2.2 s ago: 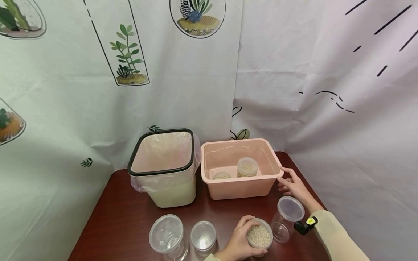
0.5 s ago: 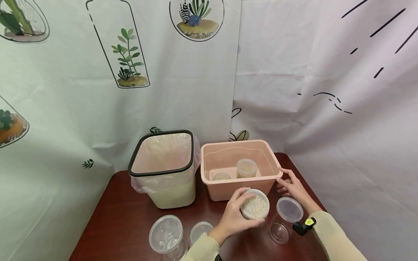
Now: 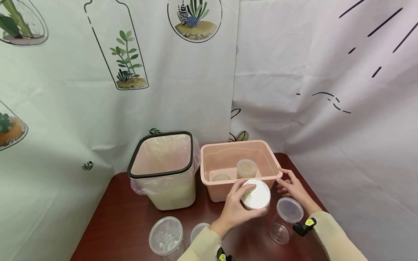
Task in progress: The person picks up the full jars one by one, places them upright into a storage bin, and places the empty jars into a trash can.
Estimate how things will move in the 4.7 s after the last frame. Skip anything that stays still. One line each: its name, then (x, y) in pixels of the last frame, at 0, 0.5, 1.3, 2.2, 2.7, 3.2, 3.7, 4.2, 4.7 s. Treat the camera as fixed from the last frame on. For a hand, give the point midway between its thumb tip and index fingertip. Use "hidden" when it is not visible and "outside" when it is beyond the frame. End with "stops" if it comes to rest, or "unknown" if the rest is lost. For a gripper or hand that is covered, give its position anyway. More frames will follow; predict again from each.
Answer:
clear lidded jar filled with pale grains: (255, 196) (257, 182) (255, 165) (259, 159) (263, 157) (265, 161) (267, 160) (265, 162) (265, 164)
left hand: (260, 201) (261, 186) (259, 167) (263, 160) (266, 158) (268, 161) (270, 160) (264, 157) (267, 163)

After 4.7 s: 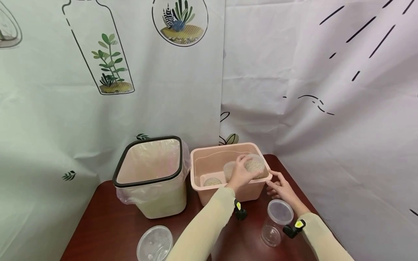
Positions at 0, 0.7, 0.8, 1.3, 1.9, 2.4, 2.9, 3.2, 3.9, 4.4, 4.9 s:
clear lidded jar filled with pale grains: (254, 166) (258, 170) (258, 170) (257, 175) (252, 176) (247, 177) stops
left hand: (256, 166) (259, 170) (259, 171) (260, 178) (253, 167) (249, 168) (240, 179) (227, 181) (191, 178) (163, 175) (136, 173)
right hand: (267, 178) (267, 178) (266, 178) (267, 178) (266, 178) (268, 178) (272, 179) (276, 181) (280, 191) (282, 204) (278, 215)

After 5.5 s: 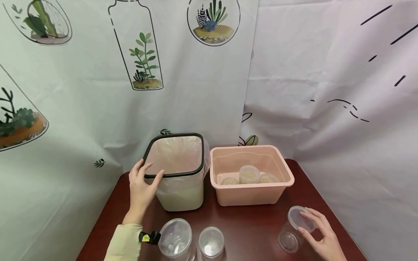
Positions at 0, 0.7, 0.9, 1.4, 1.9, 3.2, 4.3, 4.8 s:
tall empty clear jar with lid: (297, 228) (296, 228) (295, 228) (287, 224) (274, 207) (245, 170) (216, 152) (210, 147)
right hand: (300, 225) (299, 226) (299, 225) (294, 219) (280, 202) (255, 169) (224, 153) (217, 148)

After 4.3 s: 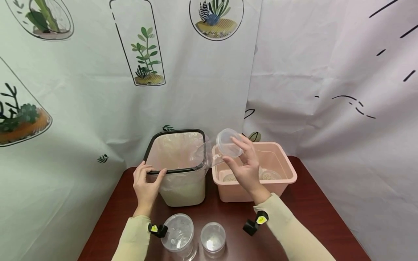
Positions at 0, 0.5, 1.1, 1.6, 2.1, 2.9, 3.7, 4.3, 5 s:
tall empty clear jar with lid: (217, 149) (211, 144) (199, 147) (190, 156) (190, 159) (180, 167) stops
right hand: (226, 149) (219, 145) (198, 148) (185, 157) (185, 161) (187, 163) (193, 192) (203, 212) (210, 236)

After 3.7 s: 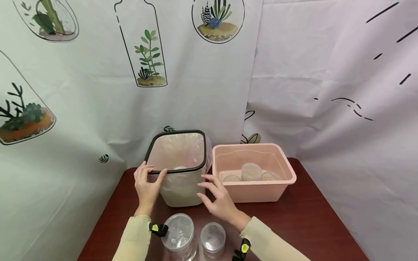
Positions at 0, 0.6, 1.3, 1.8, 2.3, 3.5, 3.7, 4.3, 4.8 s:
small empty clear jar with lid: (213, 240) (213, 240) (213, 240) (212, 238) (213, 238) (215, 229) (216, 226) (218, 214) (214, 200)
right hand: (194, 192) (204, 211) (210, 235) (210, 244) (211, 249) (212, 238) (213, 236) (216, 223) (214, 209)

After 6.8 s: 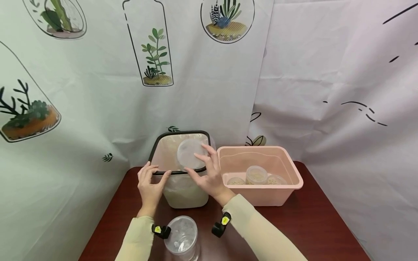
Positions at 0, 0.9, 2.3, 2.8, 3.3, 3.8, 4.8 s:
small empty clear jar with lid: (191, 155) (185, 153) (171, 168) stops
left hand: (160, 173) (160, 174) (161, 174) (160, 175) (160, 174) (160, 174) (145, 183)
right hand: (187, 163) (180, 157) (182, 157) (188, 165) (189, 179) (190, 197) (179, 246)

